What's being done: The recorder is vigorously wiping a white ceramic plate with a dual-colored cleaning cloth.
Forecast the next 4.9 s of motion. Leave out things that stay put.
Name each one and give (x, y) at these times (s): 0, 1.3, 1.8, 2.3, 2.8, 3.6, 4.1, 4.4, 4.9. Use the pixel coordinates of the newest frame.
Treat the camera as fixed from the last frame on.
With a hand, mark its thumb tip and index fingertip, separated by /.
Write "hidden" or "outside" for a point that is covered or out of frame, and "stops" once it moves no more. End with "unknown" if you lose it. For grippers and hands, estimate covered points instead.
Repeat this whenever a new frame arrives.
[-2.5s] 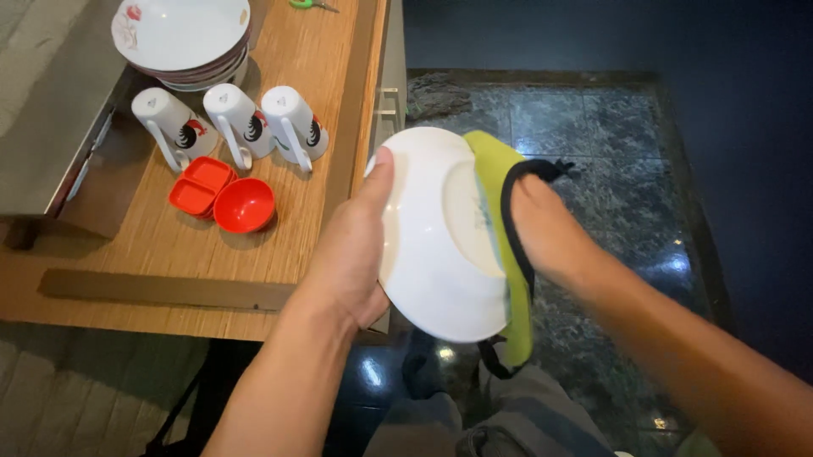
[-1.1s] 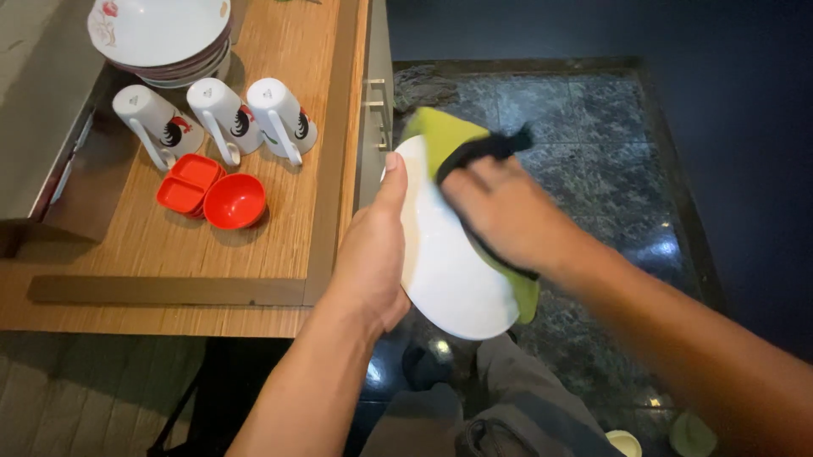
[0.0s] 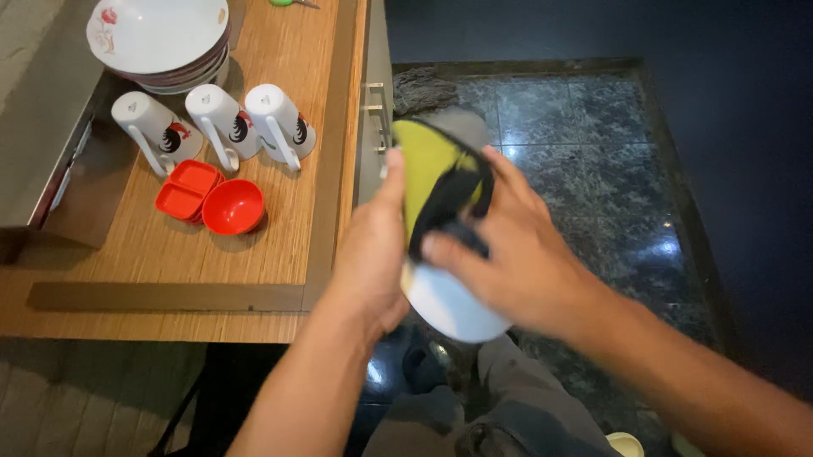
white ceramic plate: (455, 260) (447, 263) (469, 247) (452, 158) (471, 175) (482, 192) (504, 173) (473, 167) (489, 194)
green and grey cleaning cloth: (445, 184) (450, 193) (484, 164) (472, 132) (490, 201) (495, 121) (527, 210) (502, 134) (511, 172)
left hand: (392, 155)/(451, 178) (390, 145)/(459, 158) (423, 157)/(472, 183) (396, 69)/(452, 71) (464, 102)/(478, 155) (475, 98)/(484, 159) (498, 95)/(499, 166) (476, 77)/(476, 142) (471, 89)/(491, 146)
right hand: (439, 229)/(439, 194) (425, 206)/(436, 141) (475, 159)/(464, 168) (476, 94)/(439, 75) (507, 154)/(450, 188) (504, 96)/(483, 117) (527, 114)/(475, 149) (507, 108)/(457, 132) (526, 97)/(480, 120)

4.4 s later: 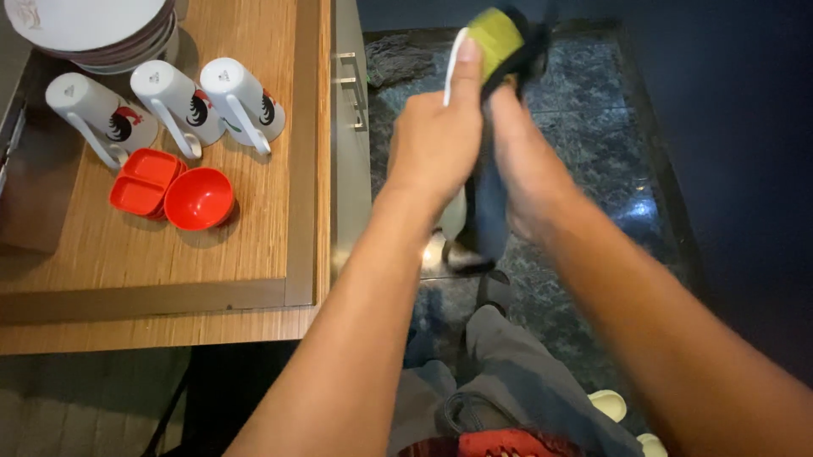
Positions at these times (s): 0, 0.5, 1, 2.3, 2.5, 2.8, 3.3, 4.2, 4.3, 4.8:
white ceramic plate: (462, 152) (481, 182) (467, 193) (459, 173) (466, 201) (482, 189) (441, 193) (425, 168) (436, 162) (411, 204)
green and grey cleaning cloth: (493, 114) (504, 156) (491, 142) (479, 136) (464, 126) (521, 140) (443, 115) (443, 96) (480, 93) (396, 147)
left hand: (463, 49)/(465, 123) (459, 63)/(481, 128) (448, 75)/(468, 134) (414, 92)/(468, 121) (411, 95)/(467, 117) (437, 109)/(479, 150) (416, 85)/(452, 138) (363, 69)/(428, 109) (367, 74)/(430, 111) (341, 99)/(398, 135)
right hand: (499, 84)/(443, 113) (520, 71)/(468, 99) (506, 90)/(479, 94) (485, 139)/(492, 82) (474, 142)/(477, 96) (522, 122)/(502, 121) (445, 114)/(441, 70) (463, 56)/(455, 67) (469, 71)/(454, 99) (411, 202)/(386, 122)

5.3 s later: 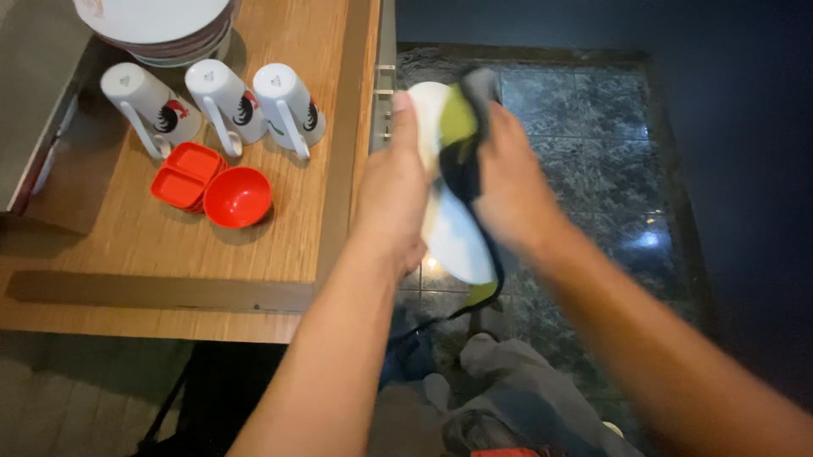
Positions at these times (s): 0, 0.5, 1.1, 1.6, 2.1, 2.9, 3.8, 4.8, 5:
white ceramic plate: (447, 190) (423, 160) (577, 182) (599, 207) (530, 221) (518, 236) (548, 277) (518, 251) (525, 259)
green and grey cleaning cloth: (465, 146) (444, 146) (595, 162) (593, 158) (523, 165) (523, 202) (546, 244) (541, 252) (556, 266)
left hand: (395, 99)/(449, 131) (376, 88)/(436, 113) (545, 86)/(575, 139) (574, 84)/(598, 141) (492, 96)/(531, 145) (460, 132)/(515, 159) (490, 163)/(538, 190) (499, 170)/(538, 207) (495, 183)/(531, 205)
right hand: (464, 152)/(473, 130) (453, 165)/(462, 110) (599, 133)/(570, 127) (606, 110)/(598, 86) (530, 144)/(529, 110) (525, 134)/(504, 117) (533, 187)/(523, 126) (556, 249)/(564, 186) (568, 240)/(565, 191)

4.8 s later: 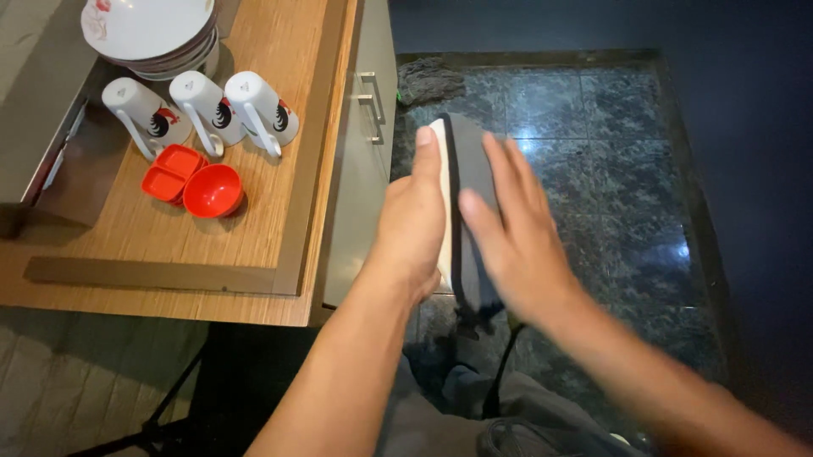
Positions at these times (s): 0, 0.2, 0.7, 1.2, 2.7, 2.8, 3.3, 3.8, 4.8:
white ceramic plate: (451, 209) (459, 217) (435, 215) (433, 226) (430, 196) (441, 207) (441, 207) (431, 213) (435, 222)
green and grey cleaning cloth: (473, 209) (491, 224) (472, 215) (456, 197) (473, 220) (492, 221) (480, 220) (470, 225) (469, 235)
left hand: (419, 131)/(474, 171) (418, 144)/(469, 171) (385, 147)/(445, 161) (369, 147)/(432, 156) (399, 137)/(450, 152) (411, 140)/(454, 157) (423, 145)/(463, 163) (408, 147)/(451, 173) (409, 155)/(457, 173)
right hand: (477, 202)/(497, 151) (492, 195)/(501, 157) (477, 210)/(478, 161) (483, 245)/(472, 191) (492, 210)/(476, 162) (498, 198)/(485, 155) (492, 204)/(475, 149) (480, 228)/(464, 169) (462, 215)/(451, 160)

